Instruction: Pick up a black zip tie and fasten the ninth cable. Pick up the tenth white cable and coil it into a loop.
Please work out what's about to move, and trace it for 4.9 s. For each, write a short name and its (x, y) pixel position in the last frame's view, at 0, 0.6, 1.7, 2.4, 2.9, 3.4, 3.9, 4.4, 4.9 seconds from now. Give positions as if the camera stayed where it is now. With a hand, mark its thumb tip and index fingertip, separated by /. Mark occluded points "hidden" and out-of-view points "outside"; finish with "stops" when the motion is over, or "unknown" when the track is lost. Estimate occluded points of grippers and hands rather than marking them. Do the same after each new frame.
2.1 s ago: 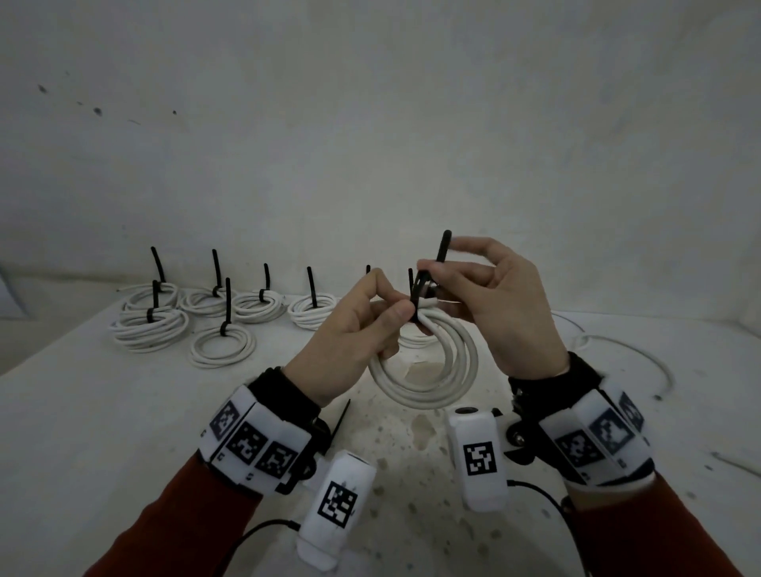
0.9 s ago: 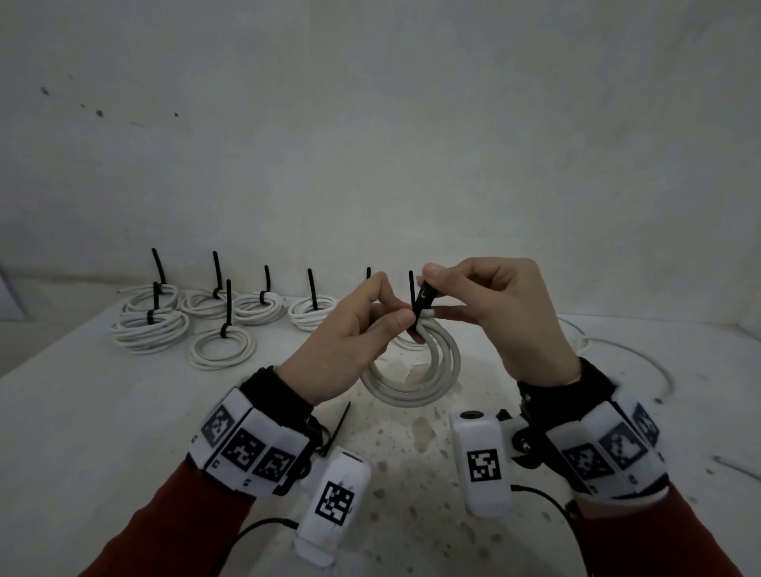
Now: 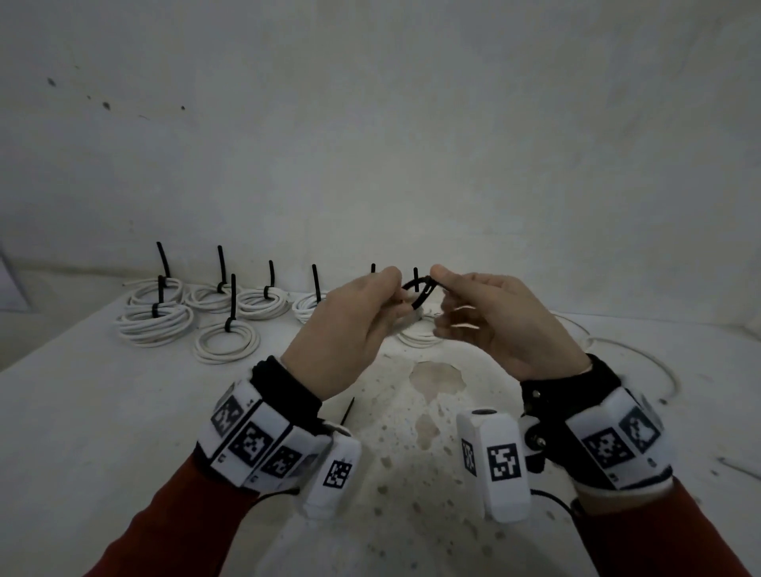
white cable: (401, 318) (375, 305) (383, 302) (366, 318) (318, 350) (283, 351) (294, 359) stops
black zip tie: (420, 289) (402, 280) (406, 291) (394, 304) (322, 307) (291, 320) (301, 322) stops
white cable: (630, 352) (630, 352) (630, 352) (630, 352) (630, 352) (630, 352) (630, 352) (650, 410) (748, 340)
left hand: (408, 299)/(395, 306) (379, 274)/(364, 280) (398, 285)/(396, 289) (371, 278)/(364, 286) (315, 316)/(313, 317) (268, 345)/(260, 338) (402, 330)/(403, 337) (534, 378)/(546, 361) (554, 233)/(538, 267)
right hand: (431, 271)/(441, 292) (418, 299)/(396, 297) (413, 277)/(410, 300) (422, 273)/(394, 311) (339, 343)/(347, 326) (304, 338)/(309, 340) (457, 365)/(471, 361) (579, 428)/(585, 412) (584, 250)/(581, 264)

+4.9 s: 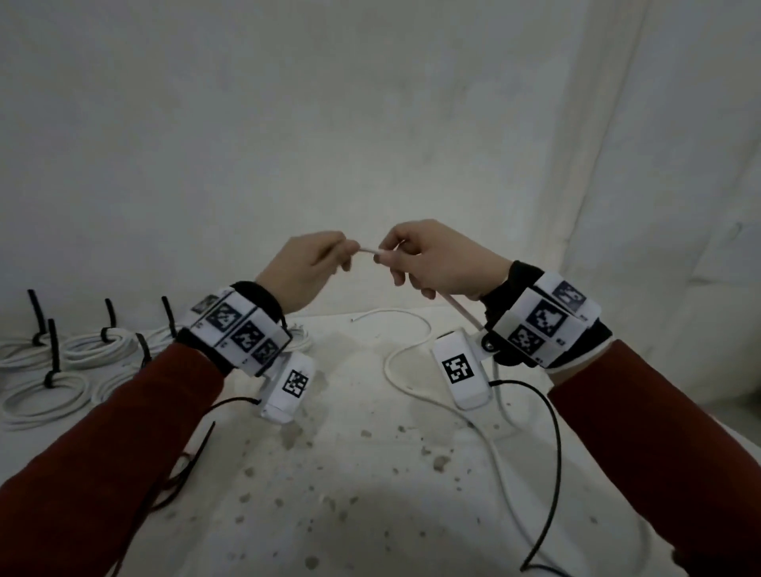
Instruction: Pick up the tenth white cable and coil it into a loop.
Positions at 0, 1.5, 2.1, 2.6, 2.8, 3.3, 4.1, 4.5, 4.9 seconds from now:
white cable: (442, 295) (297, 193) (314, 167) (330, 183) (356, 178) (362, 204) (419, 183) (433, 136) (385, 163)
left hand: (357, 241)/(349, 269) (247, 184)/(249, 208) (215, 207)/(225, 224) (328, 306)/(333, 306) (318, 292)/(327, 292) (320, 279)/(324, 283) (342, 211)/(368, 213) (348, 247)/(356, 233) (350, 257)/(354, 256)
right hand: (377, 251)/(379, 262) (331, 188)/(334, 209) (406, 173)/(393, 182) (363, 136)/(343, 137) (382, 123)/(354, 140) (357, 238)/(342, 244) (467, 124)/(498, 165) (490, 100)/(491, 124) (351, 176)/(351, 198)

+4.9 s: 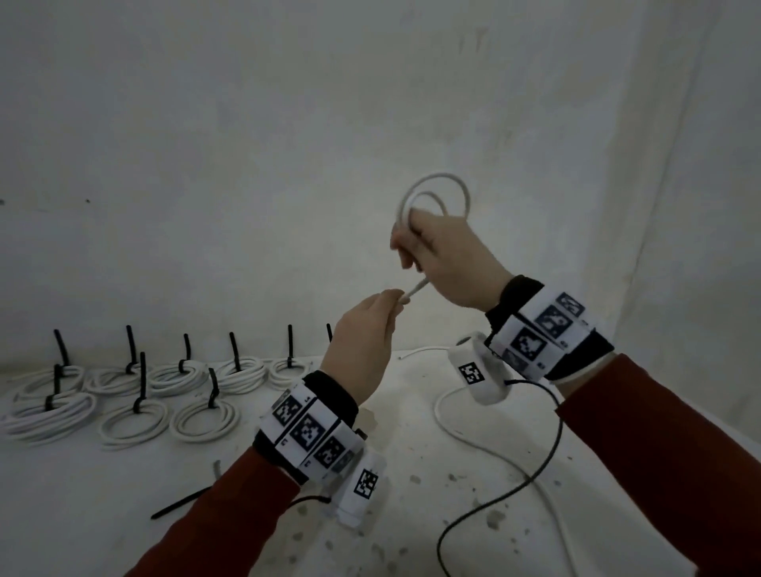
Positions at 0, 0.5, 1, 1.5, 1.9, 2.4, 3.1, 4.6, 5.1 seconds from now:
white cable: (433, 212) (413, 292) (364, 292) (360, 296) (333, 258) (339, 262) (358, 298) (418, 235) (435, 234)
left hand: (400, 302)/(404, 300) (396, 273)/(403, 272) (344, 249)/(360, 277) (336, 242)/(342, 291) (286, 218)/(301, 259) (295, 230)/(303, 272) (328, 252)/(320, 293) (325, 296)/(332, 312) (339, 347)/(347, 333)
right hand: (402, 229)/(401, 248) (410, 241)/(446, 311) (373, 231)/(366, 282) (370, 233)/(367, 278) (363, 298)/(370, 285) (379, 277)/(380, 275) (414, 221)/(403, 245) (455, 201)/(452, 214) (414, 220)/(406, 228)

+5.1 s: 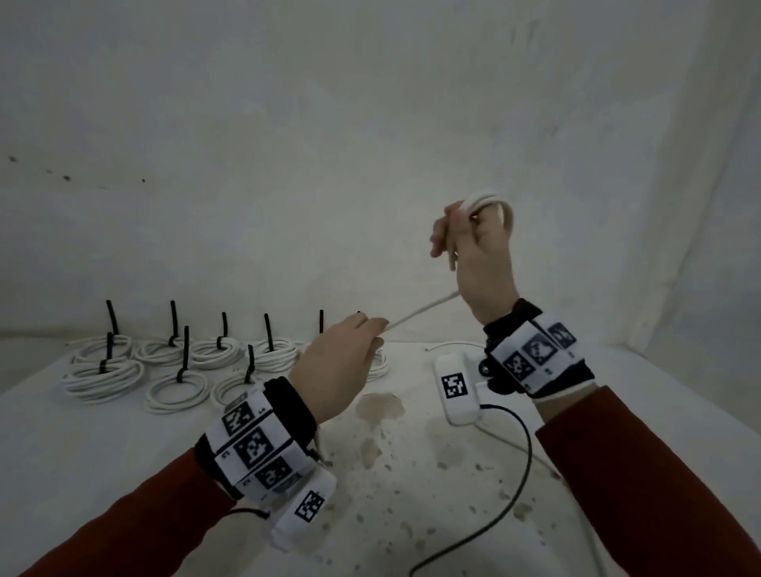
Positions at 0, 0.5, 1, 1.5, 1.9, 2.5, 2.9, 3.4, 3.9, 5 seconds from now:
white cable: (482, 226) (411, 311) (444, 282) (442, 245) (406, 267) (381, 329) (375, 330) (366, 330) (387, 345) (387, 340)
left hand: (379, 332)/(386, 319) (317, 323)/(354, 310) (345, 285)/(357, 276) (373, 317)/(382, 309) (377, 314)/(364, 322) (371, 300)/(366, 302) (349, 269)/(359, 288) (334, 275)/(340, 300) (370, 288)/(390, 335) (368, 285)/(374, 334)
right hand: (462, 212)/(453, 219) (390, 316)/(412, 357) (477, 242)/(483, 283) (454, 225)/(435, 226) (375, 277)/(387, 291) (389, 247)/(383, 331) (393, 247)/(392, 276) (378, 298)/(376, 307) (381, 275)/(401, 307) (410, 287)/(401, 318)

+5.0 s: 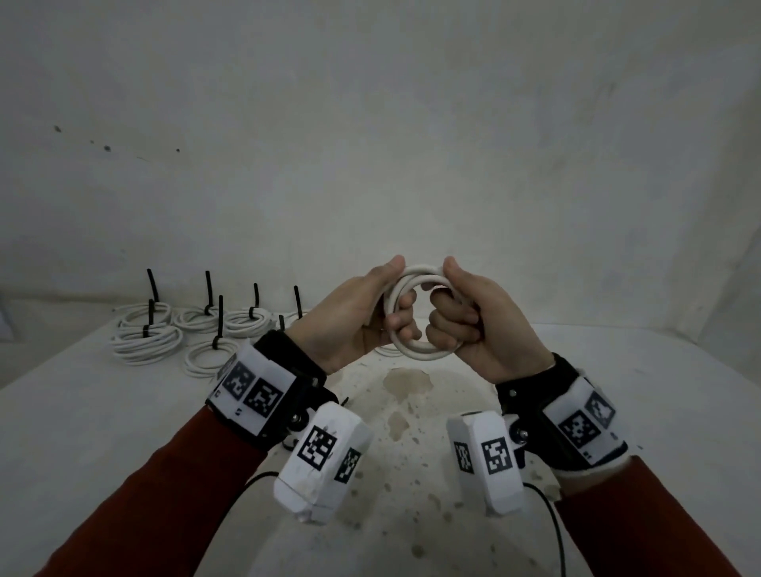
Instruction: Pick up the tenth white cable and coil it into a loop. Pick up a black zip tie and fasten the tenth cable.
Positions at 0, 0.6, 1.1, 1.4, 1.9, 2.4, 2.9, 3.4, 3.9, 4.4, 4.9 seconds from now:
white cable: (422, 312) (401, 324) (395, 338) (371, 343) (272, 340) (267, 337) (313, 320) (361, 346) (378, 361) (374, 367) (371, 356)
black zip tie: hidden hidden hidden hidden (278, 417) (267, 376) (324, 330) (344, 269) (369, 298) (369, 294) (353, 295)
left hand: (404, 254)/(408, 305) (382, 262)/(388, 296) (384, 282)/(392, 313) (347, 303)/(362, 332) (249, 303)/(266, 327) (240, 300)/(260, 324) (291, 278)/(294, 303) (340, 296)/(347, 322) (379, 321)/(379, 347) (376, 328)/(364, 354) (371, 317)/(353, 343)
right hand: (448, 257)/(437, 289) (424, 284)/(415, 303) (405, 292)/(399, 301) (382, 301)/(381, 313) (305, 420)/(300, 415) (301, 413)/(304, 402) (365, 328)/(362, 332) (359, 325)/(372, 315) (381, 307)/(377, 310) (384, 292)/(395, 281) (392, 311)/(383, 299)

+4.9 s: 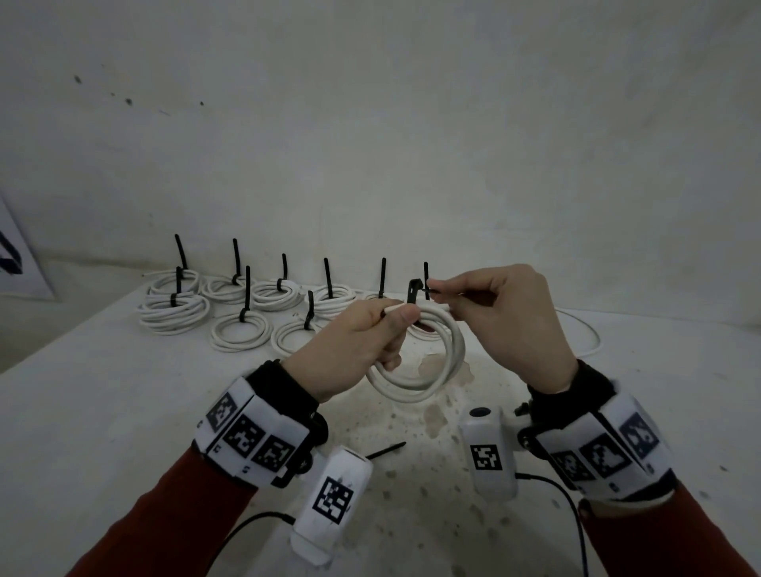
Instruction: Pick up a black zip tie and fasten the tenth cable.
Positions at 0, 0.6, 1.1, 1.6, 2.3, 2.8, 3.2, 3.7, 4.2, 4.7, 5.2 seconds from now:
white cable: (416, 352) (418, 356) (418, 361) (409, 364) (401, 361) (400, 314) (396, 299) (376, 311) (386, 297) (394, 288) (378, 306)
black zip tie: (415, 292) (420, 295) (418, 297) (424, 314) (420, 315) (419, 313) (409, 295) (401, 293) (405, 305) (407, 286) (391, 279)
left hand: (417, 305)/(395, 336) (422, 313)/(404, 340) (430, 312)/(409, 344) (430, 328)/(405, 353) (423, 324)/(404, 338) (421, 319)/(407, 305) (404, 308)/(388, 292) (373, 272)/(383, 291) (386, 281)/(396, 276) (395, 289)/(405, 265) (352, 258)/(366, 282)
right hand: (440, 298)/(429, 283) (434, 295)/(426, 286) (432, 294)/(424, 286) (419, 288)/(421, 297) (421, 288)/(427, 269) (420, 295)/(437, 285) (418, 295)/(404, 316) (408, 313)/(387, 304) (407, 294)/(384, 308) (414, 283)/(403, 301) (416, 287)/(424, 288)

